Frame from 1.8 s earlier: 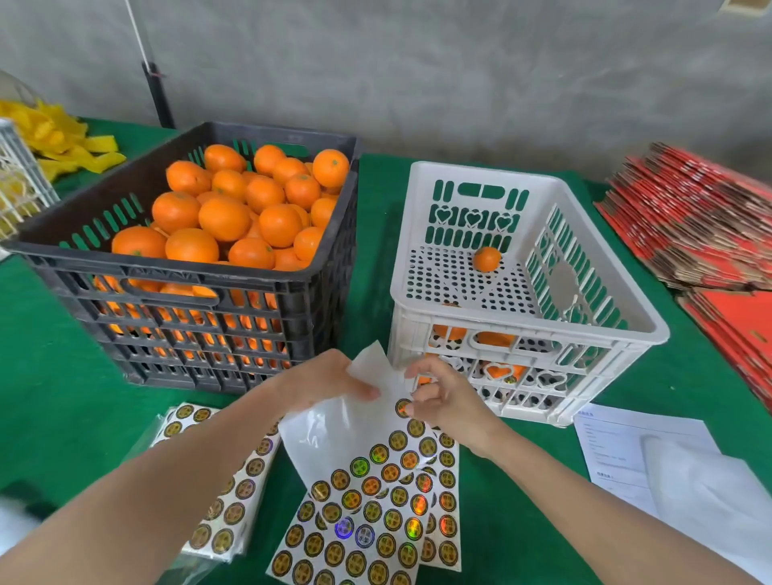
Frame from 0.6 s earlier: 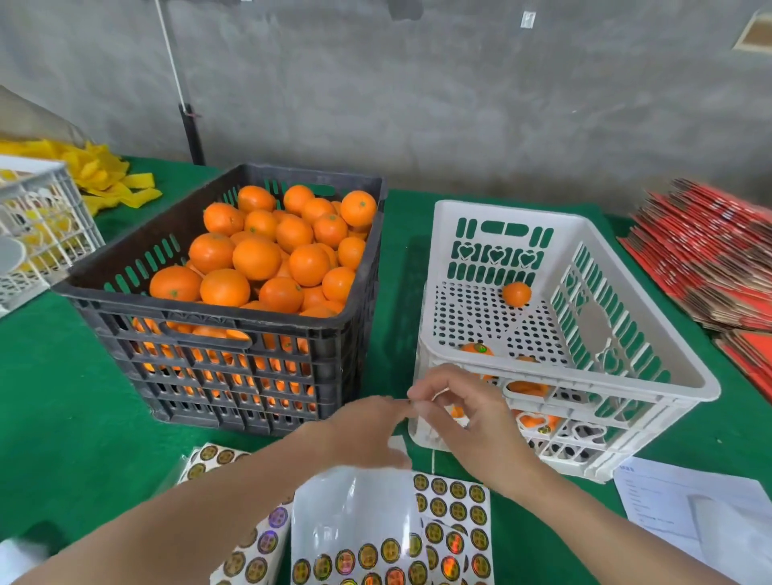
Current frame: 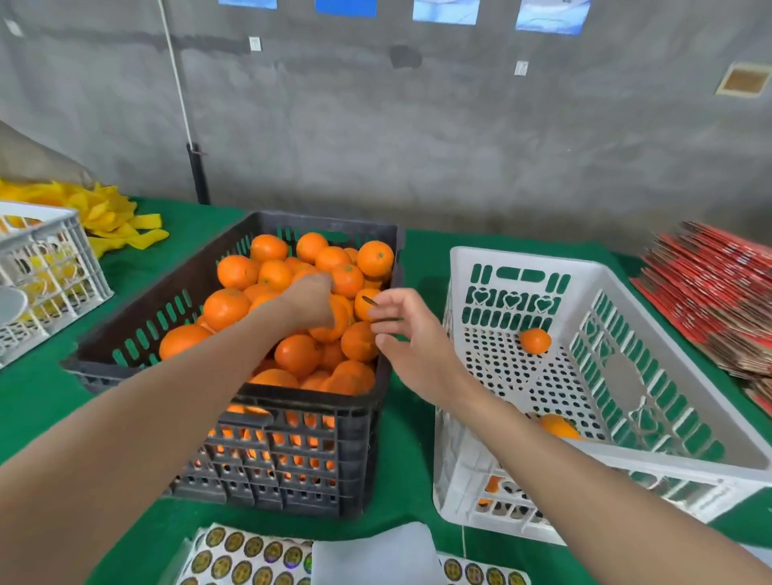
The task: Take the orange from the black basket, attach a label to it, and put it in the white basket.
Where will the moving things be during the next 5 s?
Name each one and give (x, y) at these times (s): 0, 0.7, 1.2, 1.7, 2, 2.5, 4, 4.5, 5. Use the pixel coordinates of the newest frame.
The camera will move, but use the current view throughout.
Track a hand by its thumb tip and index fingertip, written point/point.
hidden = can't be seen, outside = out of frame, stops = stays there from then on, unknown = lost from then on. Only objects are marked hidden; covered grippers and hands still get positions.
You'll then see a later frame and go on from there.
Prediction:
sticker sheet: (376, 562) (376, 562) (376, 562) (376, 562) (376, 562) (376, 562) outside outside outside
orange: (328, 318) (367, 297) (427, 330) (437, 346) (442, 352) (454, 365) (494, 331) stops
round gold sticker: (370, 300) (412, 317) (508, 332) (512, 382) (510, 383) (507, 384) (550, 377) hidden hidden
round gold sticker: hidden hidden hidden hidden hidden hidden hidden (472, 567) (448, 467)
left hand: (332, 319)/(330, 293) (370, 341)/(377, 260) (460, 337)/(466, 328) (470, 332)/(508, 355) (487, 348)/(512, 364) (496, 352)/(539, 392) outside/(378, 510) (424, 527)/(418, 525) (412, 533)/(405, 533)
right hand: (378, 331)/(372, 303) (414, 313)/(414, 317) (510, 326)/(508, 339) (508, 371)/(521, 387) (507, 369)/(515, 383) (547, 338)/(535, 315) (486, 472)/(469, 468) (468, 561)/(458, 551) (463, 544)/(464, 551)

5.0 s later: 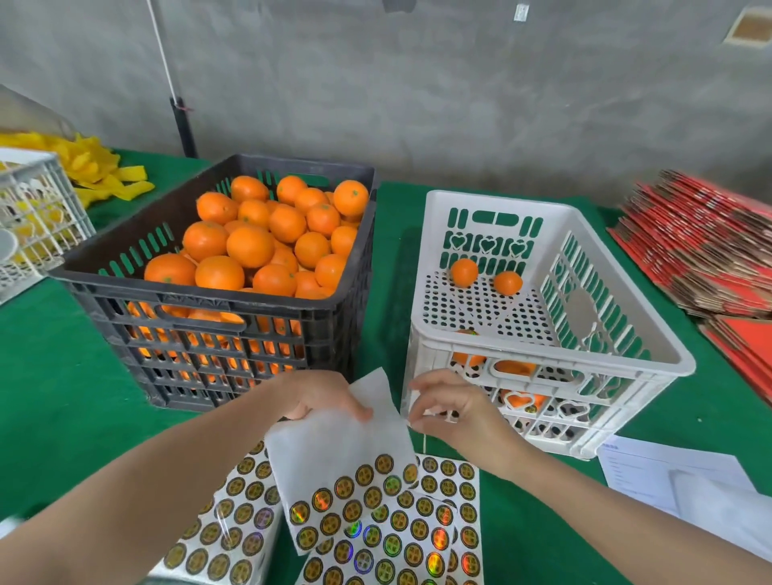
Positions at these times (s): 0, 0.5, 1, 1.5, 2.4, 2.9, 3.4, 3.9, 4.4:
sticker sheet: (341, 458) (386, 444) (386, 444) (386, 444) (386, 444) (386, 444) (386, 444) (367, 490) (372, 465)
orange: (351, 198) (351, 198) (351, 198) (350, 192) (376, 238) (441, 277) (494, 307) (497, 333) (518, 298)
round gold sticker: (395, 356) (367, 249) hidden hidden (395, 238) (458, 282) (498, 302) hidden hidden
left hand: (371, 424)/(368, 428) (386, 302)/(383, 313) (342, 208)/(330, 175) (352, 212)/(352, 176) (374, 226)/(385, 211) (442, 264)/(450, 248) (389, 315)/(408, 333) (370, 483)/(364, 416) (375, 453)/(376, 438)
right hand: (409, 422)/(407, 423) (372, 254)/(370, 246) (326, 229)/(329, 190) (321, 238)/(322, 199) (394, 229)/(390, 232) (450, 268)/(464, 213) (492, 324)/(486, 295) (497, 344)/(488, 322) (425, 350)/(414, 349)

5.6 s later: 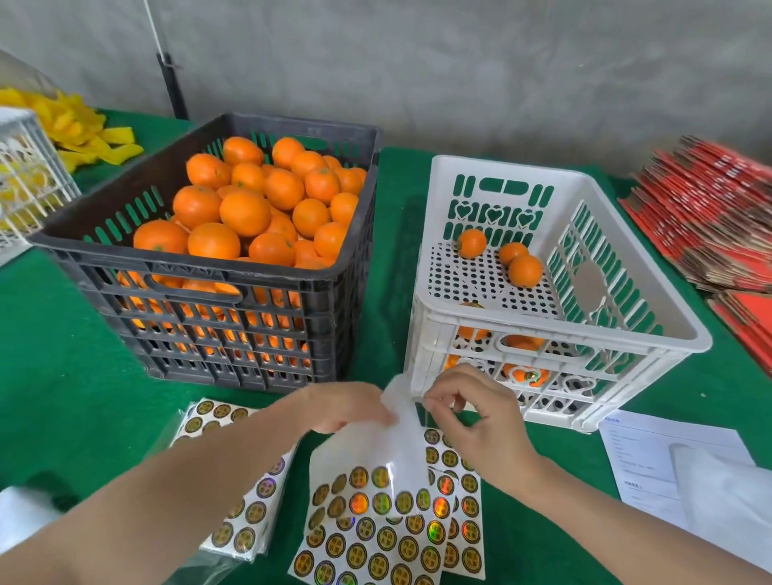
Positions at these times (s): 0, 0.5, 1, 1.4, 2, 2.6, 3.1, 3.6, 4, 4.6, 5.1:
sticker sheet: (370, 464) (370, 439) (370, 439) (370, 439) (370, 439) (370, 439) (370, 439) (370, 439) (370, 439) (370, 439) (372, 474)
orange: hidden hidden (314, 262) (321, 183) (408, 210) (425, 244) (439, 256) (499, 275) (496, 307) (487, 283) (478, 259)
orange: hidden hidden hidden hidden (337, 231) (337, 231) (337, 231) (337, 231) (337, 231) (336, 232) (372, 238)
round gold sticker: (420, 400) (386, 262) (348, 196) (385, 176) (449, 220) (440, 247) (447, 264) (500, 275) hidden hidden hidden
left hand: (395, 424)/(399, 427) (312, 241)/(323, 230) (301, 268)/(319, 246) (316, 218)/(330, 157) (388, 174)/(441, 200) (399, 207)/(442, 234) (424, 224)/(456, 252) (330, 158)/(369, 189) (287, 153)/(311, 159) (343, 244)/(341, 221) (405, 265)/(389, 240)
right hand: (424, 399)/(422, 398) (389, 269)/(388, 255) (365, 233)/(351, 196) (386, 189)/(385, 180) (457, 207)/(443, 218) (437, 242)/(441, 245) (428, 259)/(451, 206) (506, 296)/(490, 266) (496, 308)/(472, 289) (405, 245)/(393, 234) (375, 436)/(369, 391)

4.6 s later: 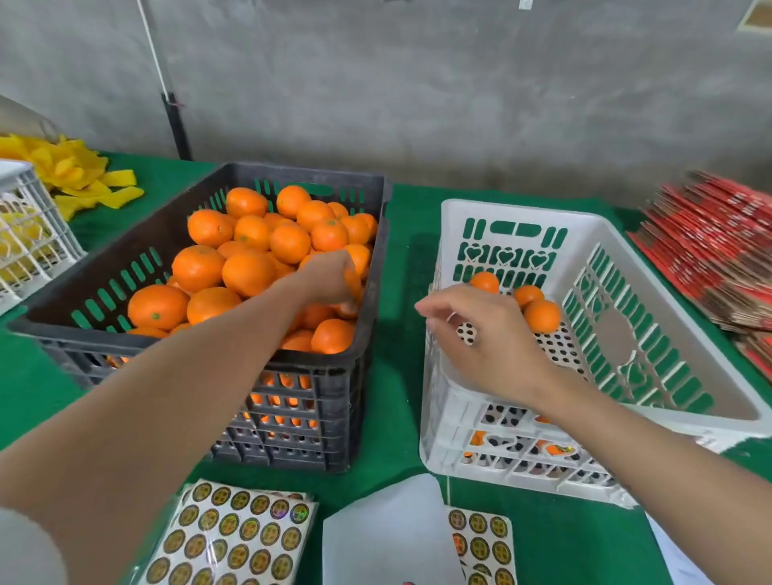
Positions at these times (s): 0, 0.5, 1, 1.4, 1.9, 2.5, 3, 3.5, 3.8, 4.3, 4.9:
sticker sheet: (390, 539) (392, 570) (419, 536) (461, 522) (446, 497) (445, 500) (445, 491) (441, 526) (447, 522) (456, 510) (452, 544)
orange: (502, 331) (491, 306) stops
orange: (346, 293) (402, 340) (413, 512) (421, 523) (408, 511) (396, 490) (401, 477) (445, 495) (452, 483) (424, 483) (432, 500)
round gold sticker: hidden outside (423, 550) (469, 551) (446, 534) (442, 516) (478, 464) (470, 449) (464, 440) (456, 424) (448, 491)
round gold sticker: hidden outside (399, 540) (439, 548) (422, 526) (426, 521) (429, 509) (436, 528) (440, 539) (445, 517) (457, 539)
round gold sticker: hidden outside (374, 535) (409, 547) (398, 532) (400, 526) (400, 515) (407, 529) (411, 538) (417, 525) (426, 543)
left hand: (352, 301)/(349, 275) (435, 357)/(412, 319) (432, 537)/(435, 484) (445, 555)/(432, 489) (434, 532)/(431, 467) (411, 499)/(426, 456) (427, 494)/(428, 453) (464, 531)/(456, 460) (402, 423)/(447, 474) (434, 493)/(435, 470) (446, 501)/(453, 486)
right hand: (429, 320)/(414, 307) (393, 522)/(384, 463) (429, 466)/(421, 464) (454, 449)/(438, 414) (440, 524)/(435, 497) (443, 504)/(446, 501) (477, 467)/(481, 460) (422, 521)/(471, 384) (424, 500)/(458, 382) (459, 462)/(456, 418) (442, 474)/(449, 492)

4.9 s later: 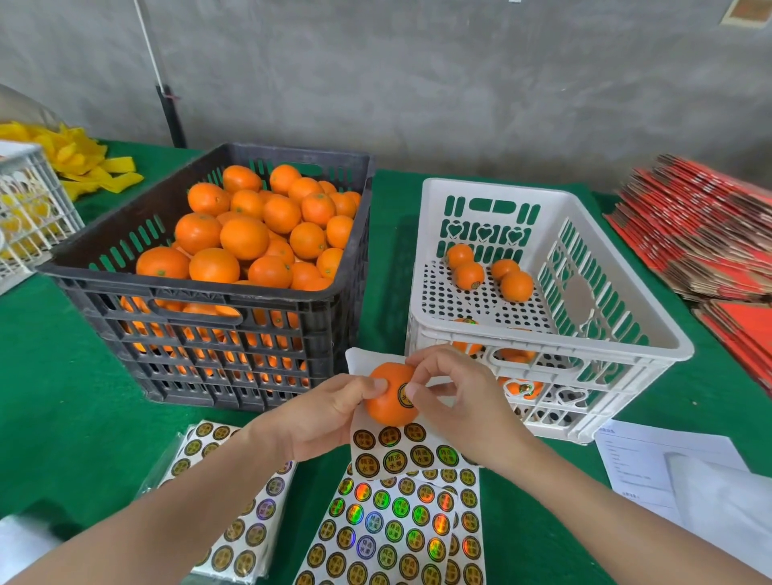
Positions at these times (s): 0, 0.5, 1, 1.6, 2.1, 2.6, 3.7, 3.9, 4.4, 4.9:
sticker sheet: (408, 428) (437, 406) (419, 315) (412, 311) (403, 373) (388, 479) (391, 466) stops
orange: (392, 393) (436, 349) (519, 342) hidden hidden hidden hidden hidden hidden hidden
orange: hidden hidden hidden hidden hidden hidden (245, 264) (245, 196) (354, 259) (398, 289)
round gold sticker: (408, 394) (459, 360) hidden hidden hidden hidden hidden hidden hidden hidden
round gold sticker: (415, 432) (423, 418) (404, 346) (416, 351) (406, 415) (386, 376) (315, 216) (343, 202) (420, 270) (420, 304)
round gold sticker: (390, 435) (395, 414) (378, 343) (391, 355) (380, 421) (353, 509) hidden hidden hidden (358, 498)
left hand: (402, 392)/(417, 402) (410, 343)/(422, 378) (396, 335)/(370, 237) (394, 328)/(414, 314) (383, 395)/(399, 386) (363, 490)/(364, 476) (264, 250)/(263, 255) (264, 213)/(299, 189) (377, 269)/(391, 228) (411, 307)/(421, 268)
right hand: (405, 384)/(407, 391) (407, 380)/(414, 308) (495, 279)/(491, 283) (418, 347)/(417, 332) (402, 407)/(410, 407) (393, 378)/(389, 381) (324, 260)/(313, 217) (346, 229)/(344, 203) (422, 265)/(414, 271) (416, 296)/(418, 302)

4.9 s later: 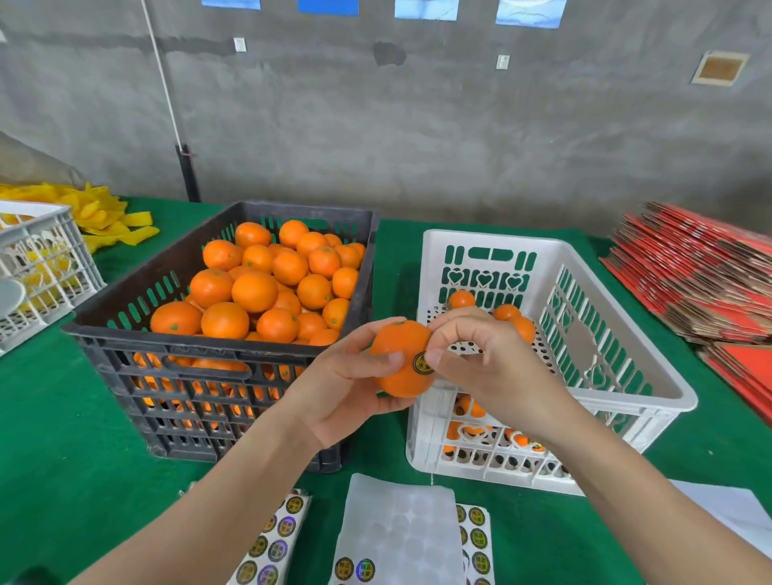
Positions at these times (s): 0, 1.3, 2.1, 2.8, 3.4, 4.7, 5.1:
sticker sheet: (399, 536) (399, 536) (399, 536) (400, 538) (392, 493) (414, 541) (410, 549)
orange: (403, 358) (509, 354) (493, 370) stops
orange: (277, 326) (277, 326) (290, 322) (367, 476) (358, 466) (364, 489) (366, 501)
round gold sticker: (365, 569) (365, 569) (365, 569) (368, 543) (364, 507) (392, 469) (379, 495)
left hand: (415, 369)/(424, 325) (425, 317)/(437, 314) (292, 335)/(289, 308) (393, 498)/(385, 470) (372, 469)/(375, 459) (369, 501)/(390, 486) (373, 524)/(395, 500)
right hand: (419, 353)/(422, 361) (486, 334)/(493, 321) (388, 354)/(373, 350) (381, 484)/(386, 477) (381, 476)/(378, 454) (392, 463)/(382, 465) (375, 482)/(379, 488)

